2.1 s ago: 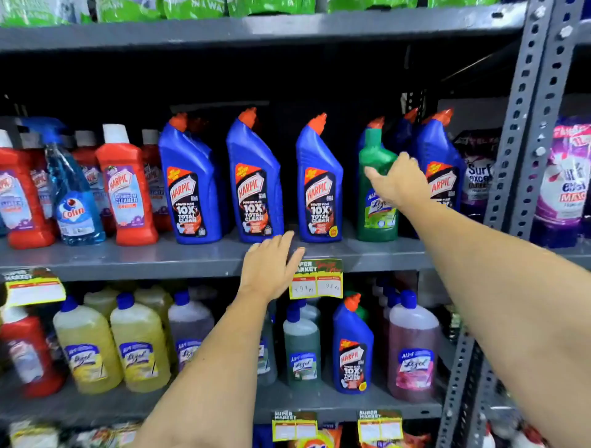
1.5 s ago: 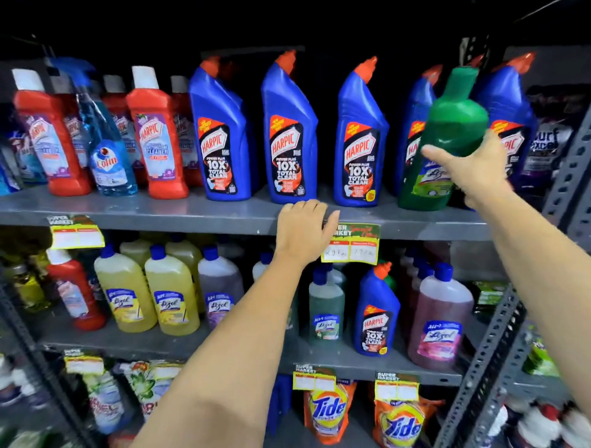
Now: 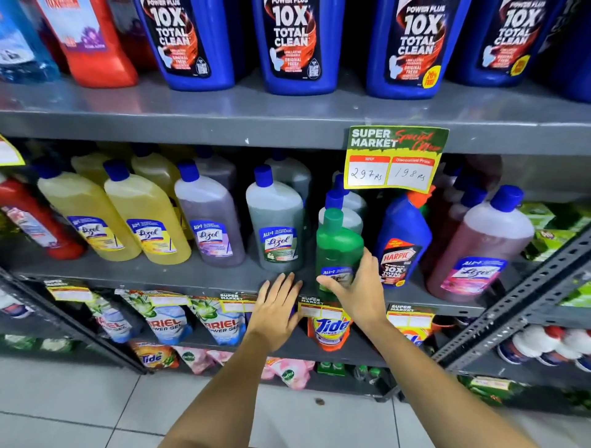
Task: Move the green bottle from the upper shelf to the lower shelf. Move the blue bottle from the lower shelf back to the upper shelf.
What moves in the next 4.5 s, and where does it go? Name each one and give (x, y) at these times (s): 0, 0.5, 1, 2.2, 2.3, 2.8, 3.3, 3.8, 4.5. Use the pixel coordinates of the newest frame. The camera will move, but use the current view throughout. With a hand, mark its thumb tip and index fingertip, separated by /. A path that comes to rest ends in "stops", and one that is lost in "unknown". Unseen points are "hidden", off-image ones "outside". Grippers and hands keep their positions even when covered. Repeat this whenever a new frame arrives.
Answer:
blue Harpic bottle: (403, 240) (401, 240) (417, 255) outside outside outside outside outside (544, 9)
left hand: (300, 309)/(296, 286) (305, 306)/(297, 286) (308, 223)/(309, 201) (337, 103)/(314, 97) (336, 104)/(314, 96) (338, 102)/(315, 96) (339, 103)/(315, 96) (338, 101)/(315, 96) (336, 108)/(318, 75)
right hand: (316, 277)/(351, 249) (385, 255)/(420, 222) (397, 274)/(433, 243) (567, 1)/outside (516, 62)/outside (476, 86)/outside (471, 65)/outside (465, 73)/(563, 30) (517, 45)/outside

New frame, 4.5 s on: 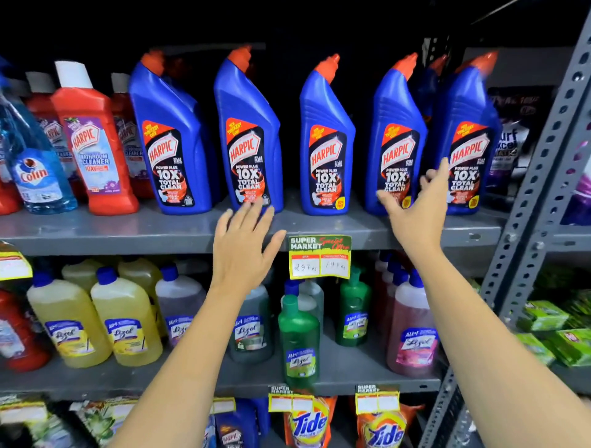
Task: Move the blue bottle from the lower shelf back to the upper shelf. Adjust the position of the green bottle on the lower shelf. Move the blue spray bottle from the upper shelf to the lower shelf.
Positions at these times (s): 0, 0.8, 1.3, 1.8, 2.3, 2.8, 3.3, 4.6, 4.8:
green Lizol bottle: (299, 345) (298, 335) (330, 333) (353, 331) (353, 328) (354, 328) (354, 328) hidden hidden
left hand: (278, 227)/(267, 207) (269, 388)/(260, 385) (269, 380)/(265, 380) (269, 381)/(265, 378) (269, 381)/(265, 378) (268, 386)/(263, 376) (152, 300)/(151, 278) outside outside
right hand: (379, 190)/(442, 164) (274, 366)/(313, 336) (310, 362)/(343, 346) (328, 367)/(376, 343) (336, 365)/(363, 343) (337, 362)/(381, 347) (217, 256)/(221, 234) (6, 190)/(26, 172) (6, 162)/(32, 146)

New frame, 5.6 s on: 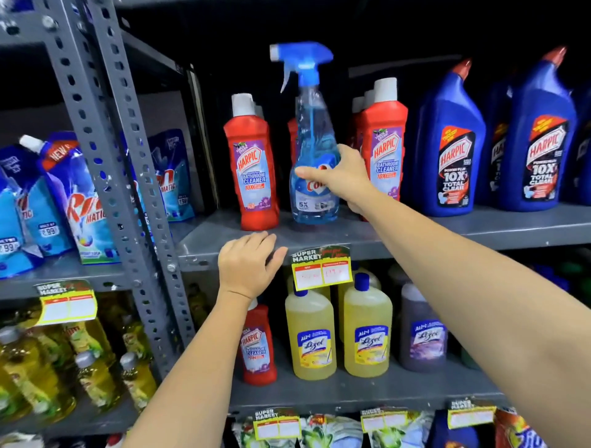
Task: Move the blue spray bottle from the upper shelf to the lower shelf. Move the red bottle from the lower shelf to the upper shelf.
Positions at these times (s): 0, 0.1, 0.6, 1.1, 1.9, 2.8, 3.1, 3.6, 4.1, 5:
blue Colin spray bottle: (314, 145) (320, 136) (365, 334) (342, 341) (336, 344) stops
red Harpic bottle: (256, 343) (256, 343) (256, 343) (256, 343) (256, 343) (258, 335) (265, 342) (303, 197) (309, 165) (310, 160)
left hand: (279, 239)/(268, 235) (278, 242)/(268, 237) (290, 401)/(293, 390) (301, 413)/(298, 403) (284, 403)/(277, 401) (255, 422)/(253, 403) (248, 407)/(248, 404) (260, 274)/(257, 246) (274, 251)/(260, 237) (274, 247)/(258, 235)
right hand: (295, 171)/(316, 160) (302, 174)/(317, 160) (349, 376)/(362, 340) (328, 368)/(345, 345) (332, 401)/(353, 379) (244, 347)/(258, 330) (253, 354)/(267, 340) (275, 229)/(286, 205) (295, 169)/(304, 161) (309, 215)/(318, 193)

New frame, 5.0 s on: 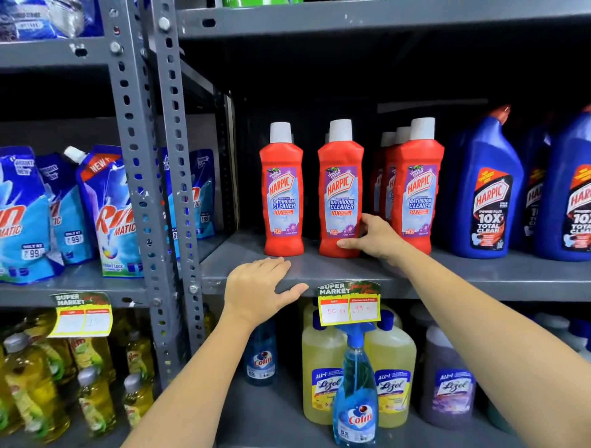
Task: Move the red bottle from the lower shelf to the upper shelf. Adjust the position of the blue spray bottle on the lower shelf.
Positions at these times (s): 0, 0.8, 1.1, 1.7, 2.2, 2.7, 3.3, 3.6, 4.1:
blue Colin spray bottle: (356, 390) (356, 390) (356, 390) (356, 390) (357, 384) (300, 378) (268, 356) (264, 356) (259, 358)
red Harpic bottle: (340, 190) (340, 191) (340, 191) (343, 209) stops
left hand: (301, 277)/(283, 261) (302, 276)/(283, 260) (302, 276)/(283, 261) (266, 344)/(257, 312) (268, 438)/(261, 427) (268, 442)/(263, 425) (267, 445)/(257, 426) (266, 443)/(258, 427) (266, 443)/(259, 431)
right hand: (336, 245)/(345, 223) (341, 251)/(345, 225) (340, 251)/(344, 229) (408, 312)/(416, 300) (356, 426)/(365, 401) (295, 425)/(313, 403) (265, 400)/(281, 382) (255, 397)/(275, 370) (253, 374)/(264, 350)

